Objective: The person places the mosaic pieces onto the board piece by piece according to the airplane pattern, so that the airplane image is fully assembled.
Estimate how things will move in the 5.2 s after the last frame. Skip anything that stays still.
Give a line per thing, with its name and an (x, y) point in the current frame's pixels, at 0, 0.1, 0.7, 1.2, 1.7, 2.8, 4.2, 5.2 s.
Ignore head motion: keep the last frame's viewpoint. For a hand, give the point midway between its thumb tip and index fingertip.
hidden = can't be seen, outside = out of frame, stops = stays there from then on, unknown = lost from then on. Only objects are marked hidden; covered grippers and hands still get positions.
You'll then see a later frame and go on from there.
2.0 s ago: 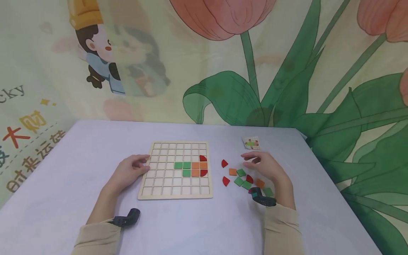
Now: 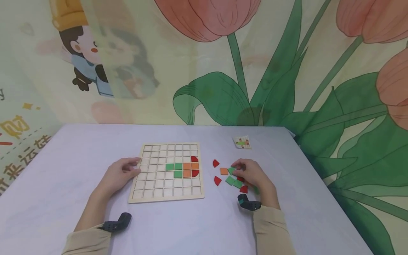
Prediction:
green square tile: (232, 171) (232, 170) (234, 169) (223, 157) (204, 150) (175, 157) (161, 168) (160, 168)
right hand: (231, 170) (232, 170) (235, 167) (224, 157) (205, 150) (177, 157) (162, 167) (161, 168)

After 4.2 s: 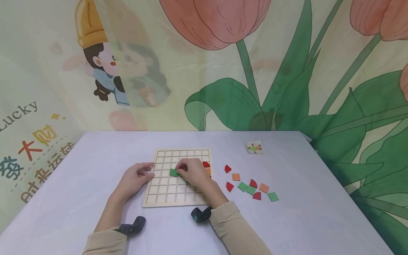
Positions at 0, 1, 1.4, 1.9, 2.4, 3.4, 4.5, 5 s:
green square tile: (273, 197) (273, 197) (273, 197) (273, 197) (273, 197) hidden (270, 184) (264, 170)
right hand: (175, 171) (173, 172) (173, 173) (173, 173) (175, 170) (242, 155) (269, 172) (266, 167)

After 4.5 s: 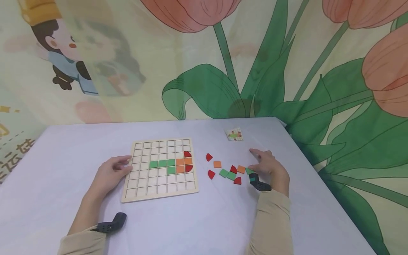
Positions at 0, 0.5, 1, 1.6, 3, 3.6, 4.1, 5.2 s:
green square tile: (249, 171) (244, 157) (243, 154) (243, 149) (219, 140) (203, 142) (189, 146) (166, 162)
right hand: (249, 159) (246, 154) (244, 154) (244, 149) (221, 139) (204, 141) (189, 145) (167, 162)

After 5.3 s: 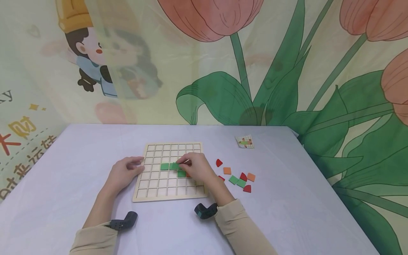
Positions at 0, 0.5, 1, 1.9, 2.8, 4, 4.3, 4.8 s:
green square tile: (175, 166) (173, 172) stops
right hand: (176, 166) (173, 171) (173, 172) (172, 172) (172, 175) (175, 172) (187, 161) (217, 159)

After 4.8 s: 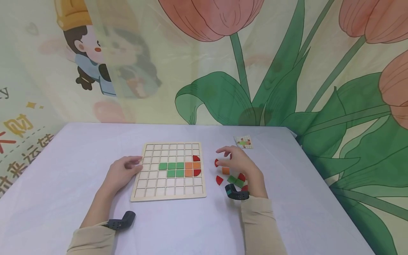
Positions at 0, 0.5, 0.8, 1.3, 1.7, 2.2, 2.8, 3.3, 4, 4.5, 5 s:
green square tile: (231, 179) (232, 180) (233, 175) (230, 163) (230, 162) (228, 161) (226, 160) (224, 158) (207, 153) (194, 156) (180, 162)
right hand: (216, 159) (226, 169) (230, 166) (228, 160) (228, 164) (227, 162) (226, 160) (224, 157) (208, 153) (194, 156) (181, 162)

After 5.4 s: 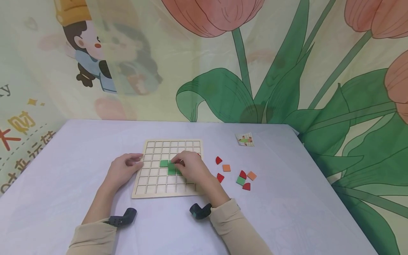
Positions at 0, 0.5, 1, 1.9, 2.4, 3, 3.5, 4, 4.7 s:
green square tile: (171, 166) (165, 170) stops
right hand: (172, 165) (165, 170) stops

